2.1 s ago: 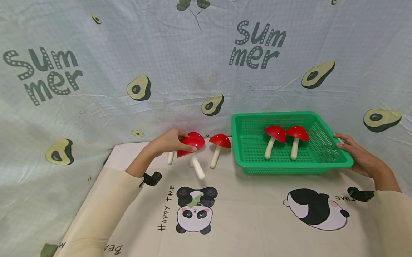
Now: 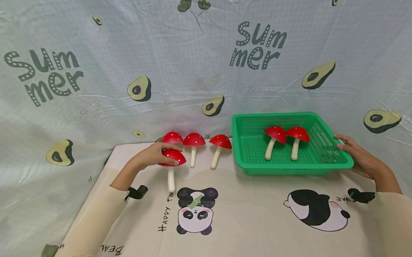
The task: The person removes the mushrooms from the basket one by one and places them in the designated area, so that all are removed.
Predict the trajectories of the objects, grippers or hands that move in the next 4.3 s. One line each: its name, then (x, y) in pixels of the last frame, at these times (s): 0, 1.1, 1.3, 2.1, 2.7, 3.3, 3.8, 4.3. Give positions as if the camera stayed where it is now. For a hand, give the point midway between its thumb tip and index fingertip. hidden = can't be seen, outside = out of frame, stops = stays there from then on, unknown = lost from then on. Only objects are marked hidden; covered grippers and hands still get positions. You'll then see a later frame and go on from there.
red-capped toy mushroom: (172, 163) (162, 169) (161, 171) (159, 174) (162, 176) (161, 177) (161, 176) (166, 175)
left hand: (178, 157) (168, 163) (167, 165) (166, 167) (167, 169) (166, 171) (166, 168) (166, 163)

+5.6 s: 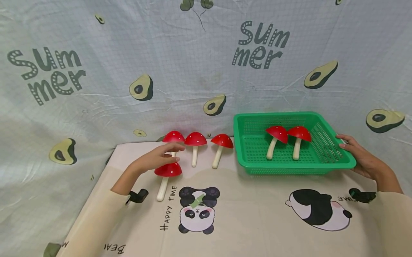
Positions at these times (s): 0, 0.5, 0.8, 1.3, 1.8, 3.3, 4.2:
left hand: (180, 155) (187, 155) (196, 154) (211, 150) (222, 145) (255, 133) (264, 126)

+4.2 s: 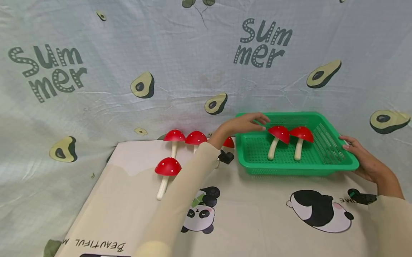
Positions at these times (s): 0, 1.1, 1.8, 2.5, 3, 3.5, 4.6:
red-capped toy mushroom: (277, 138) (277, 138) (277, 138) (278, 139) (274, 141) (273, 140) (270, 123)
left hand: (265, 126) (277, 126) (278, 125) (281, 126) (279, 134) (277, 133) (274, 115)

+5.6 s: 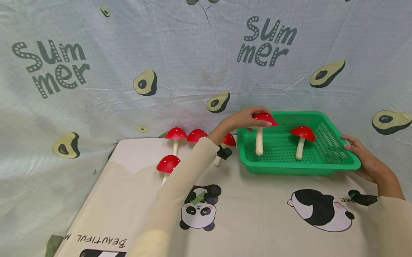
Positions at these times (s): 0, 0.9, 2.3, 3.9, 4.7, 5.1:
red-capped toy mushroom: (262, 126) (243, 129) (221, 142) (212, 150) (204, 155) (203, 157)
left hand: (268, 121) (250, 122) (227, 137) (216, 145) (208, 149) (206, 151)

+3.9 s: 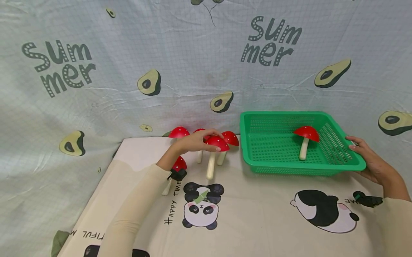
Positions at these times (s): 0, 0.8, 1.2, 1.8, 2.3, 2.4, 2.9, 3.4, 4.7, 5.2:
red-capped toy mushroom: (215, 150) (207, 155) (205, 157) (203, 159) (201, 161) (201, 161) (199, 164) (198, 168) stops
left hand: (219, 145) (212, 149) (209, 150) (207, 153) (205, 154) (204, 154) (203, 159) (203, 163) stops

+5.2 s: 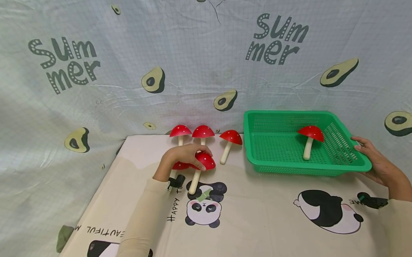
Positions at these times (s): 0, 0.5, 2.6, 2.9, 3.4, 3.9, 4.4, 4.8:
left hand: (205, 164) (207, 160) (247, 140) (251, 141) (261, 134) (273, 129) (282, 123) (295, 127)

